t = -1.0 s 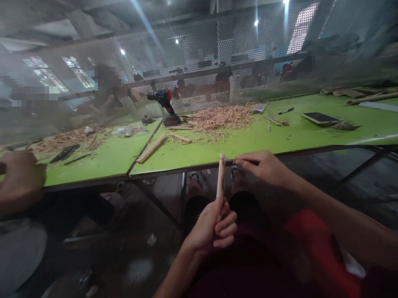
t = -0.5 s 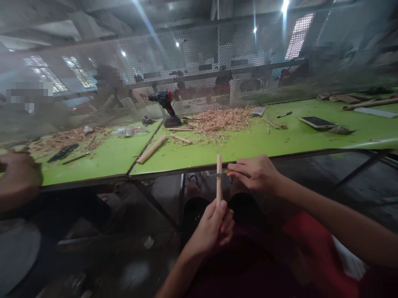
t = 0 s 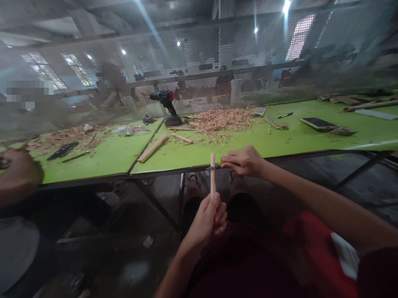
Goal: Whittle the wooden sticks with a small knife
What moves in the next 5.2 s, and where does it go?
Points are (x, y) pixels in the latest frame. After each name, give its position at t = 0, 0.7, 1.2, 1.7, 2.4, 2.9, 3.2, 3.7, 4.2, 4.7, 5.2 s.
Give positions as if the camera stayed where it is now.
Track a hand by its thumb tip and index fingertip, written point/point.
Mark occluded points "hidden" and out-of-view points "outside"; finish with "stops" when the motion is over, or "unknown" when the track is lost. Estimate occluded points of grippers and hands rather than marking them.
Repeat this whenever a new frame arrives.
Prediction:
flat wooden stick with blue mark: (213, 182) (224, 193) (225, 198) (218, 192) (208, 184) (212, 185) (213, 183) (213, 182) (209, 182) (222, 190) (224, 189)
small yellow-handled knife: (222, 166) (254, 144) (239, 173) (230, 176) (216, 161) (221, 143) (236, 141) (220, 178) (216, 168) (244, 133) (230, 174)
left hand: (222, 190)/(216, 204) (223, 205)/(224, 223) (226, 214)/(223, 226) unknown
right hand: (221, 165)/(219, 163) (249, 145)/(245, 153) (227, 182)/(224, 177) (229, 167)/(233, 175) (213, 149)/(219, 155) (223, 135)/(223, 140) (238, 141)/(236, 145) (225, 169)/(228, 175) (213, 157)/(221, 164) (247, 131)/(244, 134) (228, 159)/(235, 168)

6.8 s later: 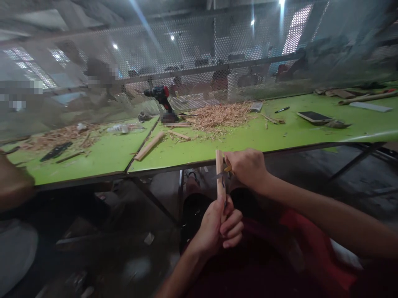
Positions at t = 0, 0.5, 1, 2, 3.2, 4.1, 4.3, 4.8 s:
flat wooden stick with blue mark: (221, 185) (236, 190) (228, 189) (221, 185) (218, 187) (216, 185) (223, 187) (225, 191)
small yellow-handled knife: (227, 170) (228, 137) (234, 174) (251, 129) (225, 158) (258, 114) (234, 169) (228, 147)
left hand: (223, 191)/(227, 215) (234, 203)/(234, 226) (226, 197)/(233, 220) (226, 198)/(227, 220) (223, 197)/(222, 216) (220, 203)/(219, 224) (225, 204)/(224, 224) (233, 208)/(227, 225)
right hand: (229, 157)/(229, 163) (234, 136)/(233, 139) (236, 162)/(238, 169) (251, 131)/(251, 133) (230, 148)/(230, 152) (255, 113)/(261, 119) (235, 160)/(236, 165) (239, 139)/(236, 144)

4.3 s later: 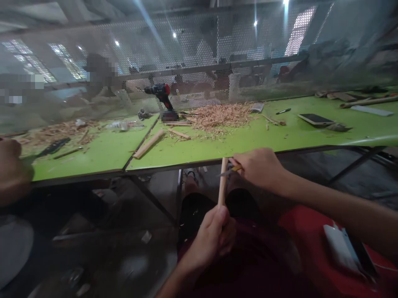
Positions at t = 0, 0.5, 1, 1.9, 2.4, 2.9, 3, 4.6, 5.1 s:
flat wooden stick with blue mark: (223, 188) (225, 192) (223, 189) (213, 183) (215, 183) (231, 194) (228, 191) (228, 190) (218, 184)
small yellow-handled knife: (234, 170) (228, 147) (232, 179) (246, 135) (222, 177) (230, 138) (241, 129) (246, 131) (222, 189)
left hand: (224, 205)/(223, 226) (233, 210)/(226, 227) (228, 203)/(224, 223) (220, 195)/(218, 215) (226, 194)/(222, 212) (234, 207)/(228, 221) (233, 206)/(228, 223) (233, 209)/(232, 229) (224, 195)/(225, 219)
right hand: (235, 161)/(236, 166) (241, 140)/(237, 144) (235, 168)/(238, 173) (248, 134)/(248, 140) (231, 164)/(227, 167) (236, 138)/(234, 142) (246, 130)/(246, 134) (247, 131)/(248, 133) (231, 179)/(229, 183)

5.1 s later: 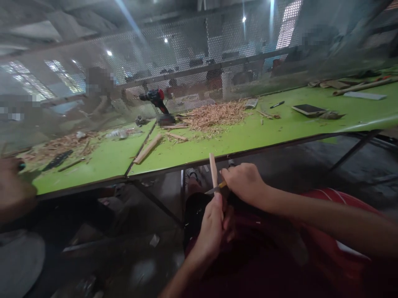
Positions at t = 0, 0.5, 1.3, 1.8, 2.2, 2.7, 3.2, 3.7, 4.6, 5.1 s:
flat wooden stick with blue mark: (215, 180) (227, 183) (214, 180) (209, 175) (217, 176) (208, 183) (209, 180) (213, 175) (211, 187) (207, 182)
small yellow-handled knife: (221, 185) (223, 134) (216, 154) (220, 184) (226, 185) (226, 158) (221, 187) (223, 177) (218, 179) (216, 180)
left hand: (221, 190)/(225, 213) (233, 197)/(233, 217) (227, 186)/(228, 207) (227, 182)/(225, 198) (237, 187)/(229, 205) (223, 194)/(220, 207) (220, 196)/(219, 212) (231, 189)/(225, 204) (218, 197)/(215, 212) (221, 198)/(214, 211)
right hand: (229, 174)/(227, 179) (226, 136)/(226, 140) (224, 148)/(223, 153) (220, 174)/(223, 180) (228, 175)/(229, 180) (224, 156)/(227, 164) (220, 174)/(224, 180) (222, 163)/(227, 171) unknown

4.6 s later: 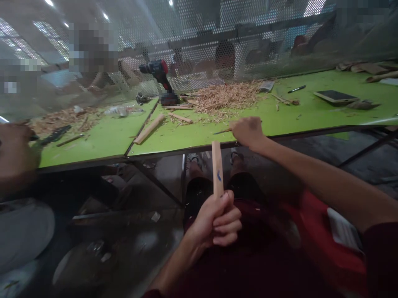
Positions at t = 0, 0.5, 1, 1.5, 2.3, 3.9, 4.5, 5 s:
flat wooden stick with blue mark: (218, 175) (214, 170) (225, 178) (220, 170) (208, 170) (233, 182) (218, 168) (234, 179)
small yellow-handled knife: (224, 167) (221, 168) (220, 141) (223, 173) (214, 174) (231, 122) (222, 161) (243, 117)
left hand: (226, 188)/(220, 201) (229, 188)/(219, 200) (241, 199)/(228, 207) (234, 189)/(224, 198) (230, 182)/(217, 195) (247, 203)/(234, 209) (239, 182)/(226, 194) (244, 198)/(233, 205)

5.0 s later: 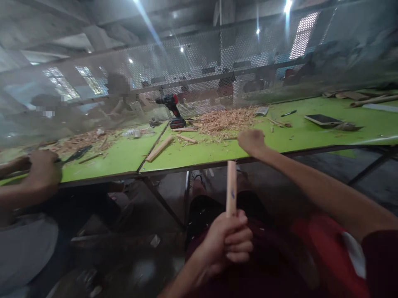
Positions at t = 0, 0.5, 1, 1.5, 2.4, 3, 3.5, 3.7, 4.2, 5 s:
flat wooden stick with blue mark: (231, 194) (220, 184) (225, 187) (222, 187) (226, 192) (219, 196) (221, 198) (221, 200) (221, 198) (216, 193)
small yellow-handled knife: (239, 139) (227, 183) (239, 137) (227, 184) (251, 162) (229, 177) (231, 181) (227, 175) (230, 169) (225, 181)
left hand: (241, 210)/(232, 219) (235, 200)/(223, 212) (243, 213)/(231, 222) (238, 205)/(227, 215) (233, 218)/(225, 224) (226, 210)/(223, 219) (229, 212)/(227, 223) (231, 213)/(228, 225) (231, 220)/(231, 229) (232, 211)/(223, 216)
right hand: (241, 139)/(240, 144) (229, 175)/(230, 180) (242, 140)/(242, 144) (229, 174)/(231, 181) (228, 167)/(239, 176) (218, 174)/(228, 186) (230, 170)/(233, 180) (228, 166)/(231, 177) (234, 159)/(233, 165) (230, 173)/(228, 178)

